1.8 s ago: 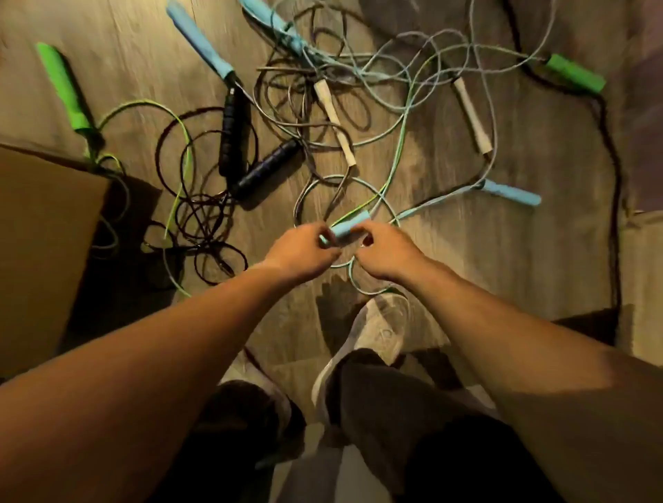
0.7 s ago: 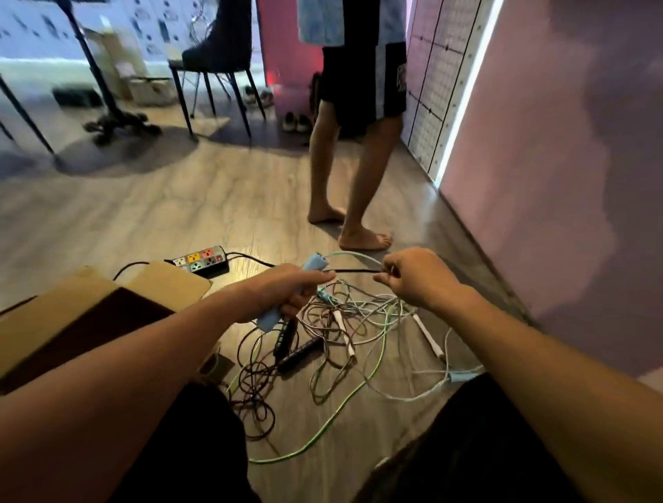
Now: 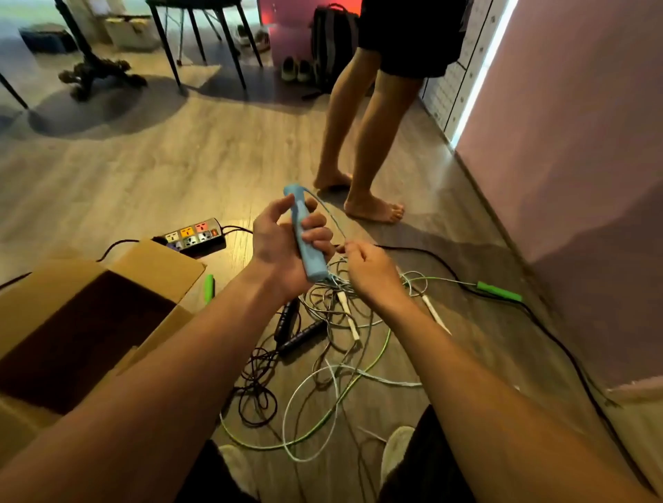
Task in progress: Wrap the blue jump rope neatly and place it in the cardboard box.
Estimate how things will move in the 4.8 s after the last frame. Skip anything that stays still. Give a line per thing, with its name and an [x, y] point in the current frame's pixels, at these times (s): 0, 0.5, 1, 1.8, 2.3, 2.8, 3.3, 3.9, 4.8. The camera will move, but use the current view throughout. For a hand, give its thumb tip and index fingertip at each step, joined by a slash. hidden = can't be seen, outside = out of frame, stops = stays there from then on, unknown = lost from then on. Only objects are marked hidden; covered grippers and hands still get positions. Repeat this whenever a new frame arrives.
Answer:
light blue jump rope: [309, 236] [248, 242] [223, 273] [158, 251] [314, 312] [196, 232] [290, 320] [206, 233] [279, 284]
left hand: [300, 202]/[314, 210] [218, 213]/[244, 215] [230, 258]/[245, 260] [101, 202]/[138, 206] [322, 254]/[340, 312] [163, 204]/[175, 189] [304, 266]/[324, 316] [168, 202]/[196, 205] [274, 229]/[293, 268]
right hand: [349, 236]/[336, 252] [303, 278]/[310, 301] [323, 288]/[352, 274] [312, 298]/[339, 319] [358, 232]/[361, 239] [308, 315]/[329, 345] [326, 260]/[350, 268] [311, 300]/[344, 330] [330, 253]/[363, 291]

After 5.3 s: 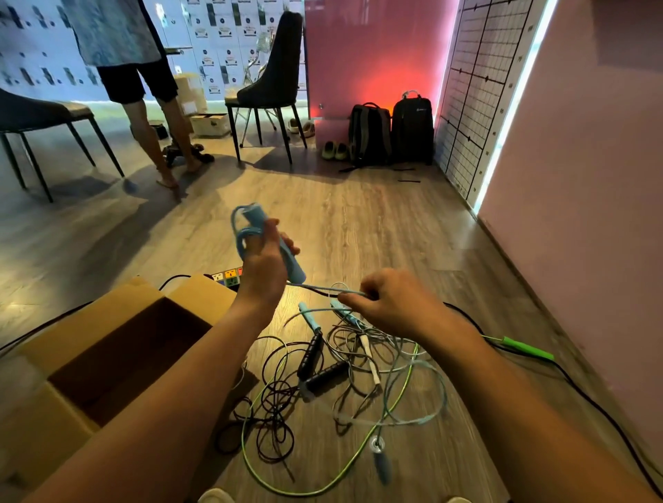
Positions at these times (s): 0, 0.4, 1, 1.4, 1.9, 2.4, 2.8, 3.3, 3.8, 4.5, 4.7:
light blue jump rope: [285, 259] [353, 312] [314, 256] [315, 253] [289, 241] [328, 302] [333, 295] [323, 296] [330, 309] [326, 293] [342, 278]
left hand: [281, 226]/[294, 233] [360, 280]/[345, 332] [284, 227]/[307, 232] [293, 218]/[310, 222] [311, 245]/[297, 269] [332, 298]/[312, 326] [336, 284]/[322, 319] [338, 293]/[314, 326] [338, 310]/[315, 325] [331, 295]/[305, 320] [307, 286]/[287, 317]
right hand: [339, 293]/[362, 310] [377, 279]/[380, 284] [347, 314]/[345, 313] [350, 313]/[340, 310] [365, 262]/[357, 260] [439, 236]/[436, 246] [426, 277]/[416, 277] [364, 271]/[356, 272] [334, 306]/[337, 298] [370, 264]/[369, 285] [439, 252]/[433, 266]

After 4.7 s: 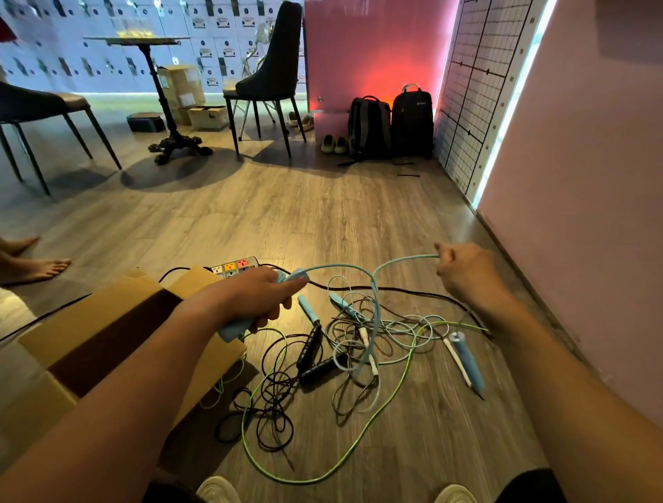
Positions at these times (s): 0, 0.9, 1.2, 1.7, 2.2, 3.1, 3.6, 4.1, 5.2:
light blue jump rope: [342, 268] [308, 293] [294, 241] [245, 225] [304, 279] [194, 246] [256, 240] [325, 265] [320, 296]
left hand: [307, 275]/[287, 306] [332, 247]/[328, 291] [286, 210]/[306, 212] [270, 222]/[278, 238] [318, 231]/[325, 278] [147, 219]/[174, 224] [273, 232]/[280, 252] [317, 211]/[341, 246] [335, 253]/[343, 302]
right hand: [438, 243]/[432, 257] [348, 256]/[347, 278] [352, 254]/[362, 288] [334, 265]/[352, 291] [350, 256]/[364, 276] [374, 251]/[380, 270] [395, 207]/[388, 244] [393, 228]/[395, 264] [364, 234]/[375, 254]

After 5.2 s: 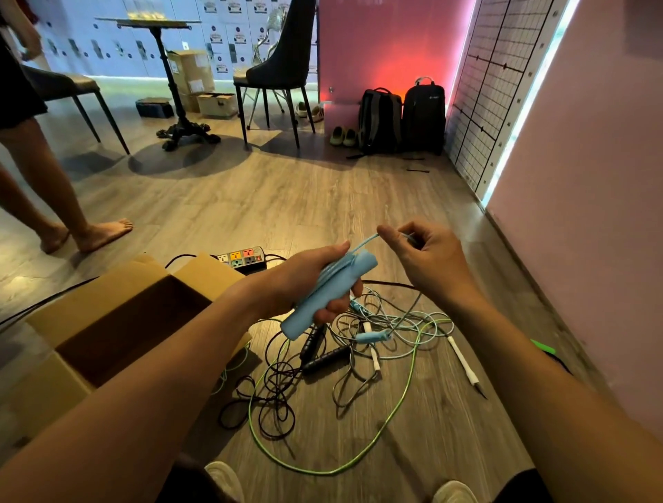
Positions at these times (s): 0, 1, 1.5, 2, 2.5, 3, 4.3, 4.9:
light blue jump rope: [331, 287] [323, 294] [311, 250] [300, 237] [323, 241] [327, 243] [105, 332] [103, 384]
left hand: [350, 244]/[356, 294] [339, 250]/[344, 300] [319, 216]/[311, 232] [282, 195]/[283, 209] [316, 212]/[310, 236] [334, 221]/[331, 246] [134, 334]/[129, 331] [122, 395]/[116, 401]
right hand: [380, 226]/[389, 247] [370, 237]/[367, 256] [355, 255]/[350, 244] [349, 310]/[317, 274] [343, 231]/[330, 271] [342, 223]/[333, 240] [144, 332]/[148, 321] [130, 394]/[134, 389]

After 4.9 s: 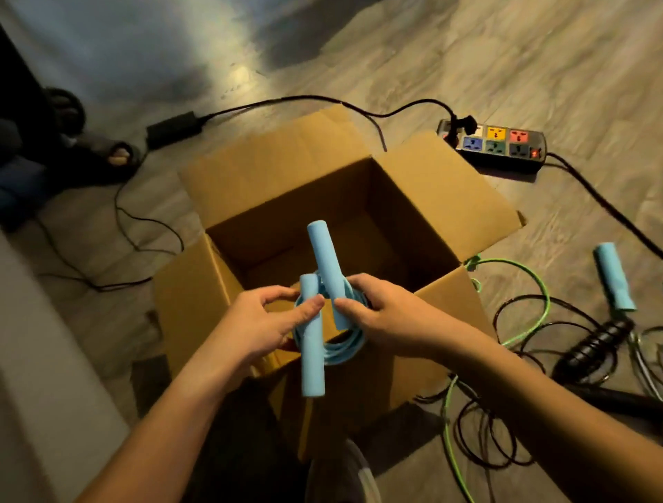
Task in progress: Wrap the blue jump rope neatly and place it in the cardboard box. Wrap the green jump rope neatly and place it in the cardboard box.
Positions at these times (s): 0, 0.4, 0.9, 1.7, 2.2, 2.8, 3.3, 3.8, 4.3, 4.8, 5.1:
light blue jump rope: [326, 314] [283, 303] [271, 306] outside stops
green jump rope: [448, 399] [448, 399] [448, 399] [448, 399] [448, 399] [460, 327] outside hidden hidden hidden hidden
left hand: [324, 303]/[309, 296] [287, 282]/[279, 283] [283, 289]/[266, 286] [353, 277]/[333, 279] [483, 326]/[464, 312] [439, 338]/[437, 305] [646, 269]/[629, 315] unknown
right hand: [331, 301]/[332, 288] [298, 290]/[310, 296] [291, 304]/[308, 295] [374, 269]/[364, 277] [519, 276]/[506, 276] [464, 345]/[453, 302] [647, 282]/outside unknown

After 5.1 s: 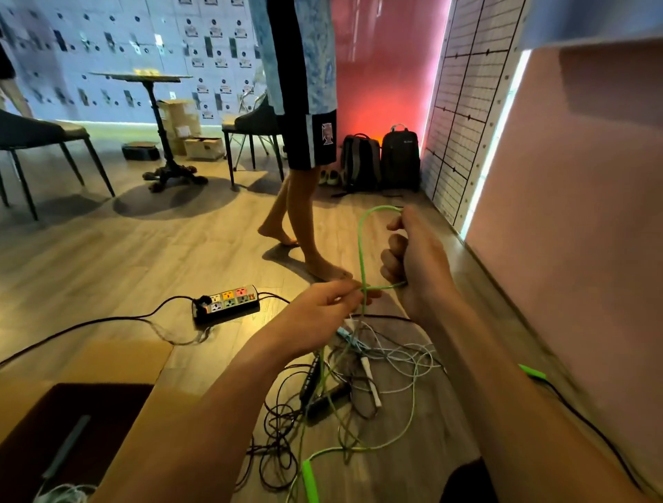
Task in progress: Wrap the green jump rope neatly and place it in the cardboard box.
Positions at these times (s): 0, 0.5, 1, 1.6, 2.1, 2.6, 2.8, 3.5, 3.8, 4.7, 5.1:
green jump rope: [364, 290] [334, 247] [340, 236] [323, 307] [299, 332] [337, 316] [325, 314] [334, 318] [324, 327] [305, 376] [304, 349]
left hand: [358, 289]/[379, 290] [290, 237]/[311, 253] [276, 256]/[268, 253] [319, 253]/[331, 263] [265, 245]/[281, 243] [335, 273]/[353, 290] [302, 251]/[322, 261] [328, 272]/[348, 283] [281, 248]/[297, 246] [338, 269]/[338, 297] [337, 254]/[322, 288]
right hand: [402, 215]/[393, 229] [371, 256]/[374, 278] [359, 264]/[366, 299] [325, 280]/[316, 301] [291, 348]/[284, 348] [362, 241]/[346, 252] [328, 294]/[318, 276] [349, 245]/[336, 257] [317, 340]/[309, 350] [346, 266]/[342, 289] [360, 251]/[354, 269]

